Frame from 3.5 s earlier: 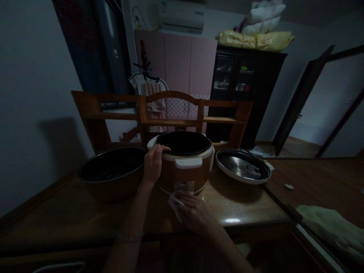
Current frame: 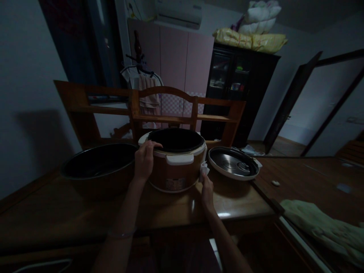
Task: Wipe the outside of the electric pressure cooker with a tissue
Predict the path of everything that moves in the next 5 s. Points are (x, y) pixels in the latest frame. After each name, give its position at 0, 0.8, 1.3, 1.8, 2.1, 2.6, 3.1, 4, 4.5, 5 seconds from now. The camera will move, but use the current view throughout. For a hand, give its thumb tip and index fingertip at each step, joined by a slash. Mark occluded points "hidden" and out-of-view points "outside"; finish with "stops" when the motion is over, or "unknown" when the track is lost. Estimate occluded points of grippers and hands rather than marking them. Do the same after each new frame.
white tissue: (204, 171) (199, 179) (203, 166) (186, 155) (183, 156) (167, 159) (168, 162) (195, 167) (201, 162) (195, 170)
right hand: (205, 174)/(197, 174) (202, 181)/(194, 181) (205, 176)/(199, 167) (190, 171)/(186, 153) (188, 171)/(182, 154) (168, 177)/(159, 160) (176, 180)/(164, 167) (200, 180)/(191, 167) (207, 170)/(200, 174) (201, 185)/(196, 178)

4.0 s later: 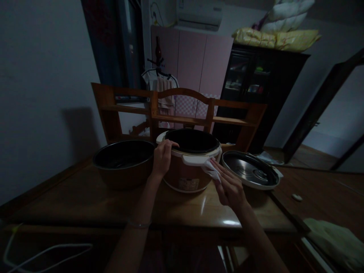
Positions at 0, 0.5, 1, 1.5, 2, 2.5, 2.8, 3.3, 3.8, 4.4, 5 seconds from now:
white tissue: (212, 169) (217, 165) (211, 173) (204, 156) (188, 158) (182, 163) (179, 163) (188, 167) (205, 168) (219, 160) (197, 164)
right hand: (216, 183)/(208, 169) (223, 173)/(215, 177) (217, 189)/(211, 180) (209, 174)/(201, 159) (191, 174)/(181, 159) (186, 181)/(177, 170) (181, 178)/(175, 172) (201, 182)/(187, 170) (218, 182)/(203, 172) (226, 177)/(218, 162) (207, 183)/(196, 168)

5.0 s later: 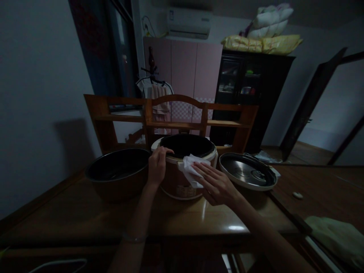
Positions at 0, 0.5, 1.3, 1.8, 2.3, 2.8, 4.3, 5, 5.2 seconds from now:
white tissue: (192, 170) (201, 174) (206, 165) (206, 174) (198, 160) (197, 172) (190, 166) (196, 175) (198, 178)
right hand: (204, 188)/(192, 175) (213, 191)/(200, 180) (212, 179)/(203, 170) (210, 192)/(202, 180) (205, 179)/(195, 163) (204, 193)/(195, 176) (198, 184)/(188, 168) (205, 196)/(194, 180) (208, 196)/(197, 180)

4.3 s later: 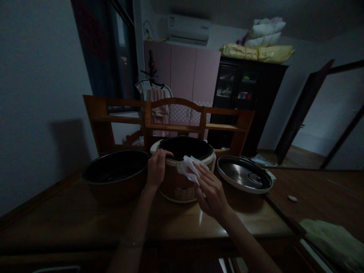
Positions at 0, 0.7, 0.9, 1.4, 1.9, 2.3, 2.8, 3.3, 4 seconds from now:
white tissue: (189, 168) (195, 177) (197, 180) (193, 168) (176, 171) (189, 188) (223, 189) (228, 192) (227, 191)
left hand: (163, 152)/(173, 155) (163, 152)/(173, 155) (163, 152)/(173, 155) (163, 152)/(173, 156) (163, 153)/(173, 157) (164, 152)/(173, 156) (167, 150)/(174, 158) (168, 150)/(173, 158) (160, 148)/(163, 156)
right hand: (197, 186)/(187, 171) (203, 199)/(193, 183) (206, 199)/(196, 183) (199, 188)/(190, 171) (180, 193)/(171, 177) (196, 206)/(185, 192) (230, 196)/(223, 192) (235, 195)/(226, 197) (233, 193)/(225, 194)

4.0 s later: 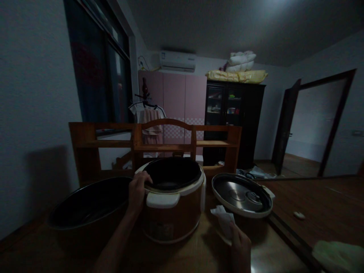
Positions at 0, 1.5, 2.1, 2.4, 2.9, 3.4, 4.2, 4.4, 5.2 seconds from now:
white tissue: (224, 220) (226, 221) (226, 212) (202, 204) (199, 211) (199, 221) (200, 232) stops
left hand: (146, 175)/(149, 184) (135, 169)/(145, 167) (154, 186)/(164, 188) stops
right hand: (230, 223)/(222, 224) (233, 223)/(224, 227) (231, 222)/(221, 217) (202, 226)/(201, 204) (201, 233)/(199, 208) (201, 242)/(197, 217) (203, 255)/(197, 228) stops

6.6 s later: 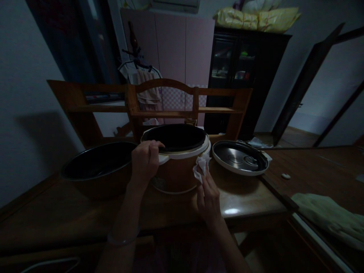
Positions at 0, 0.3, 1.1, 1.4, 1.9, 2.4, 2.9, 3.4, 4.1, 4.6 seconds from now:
white tissue: (201, 168) (200, 172) (201, 183) (202, 185) (205, 187) (209, 168) (198, 170) (197, 175) (212, 175) (191, 171)
right hand: (202, 185)/(199, 168) (201, 187)/(199, 170) (202, 198)/(197, 182) (203, 199)/(198, 185) (210, 198)/(202, 197) (210, 183)/(205, 170) (197, 188)/(192, 172) (196, 191)/(192, 175) (214, 194)/(208, 180) (189, 190)/(186, 172)

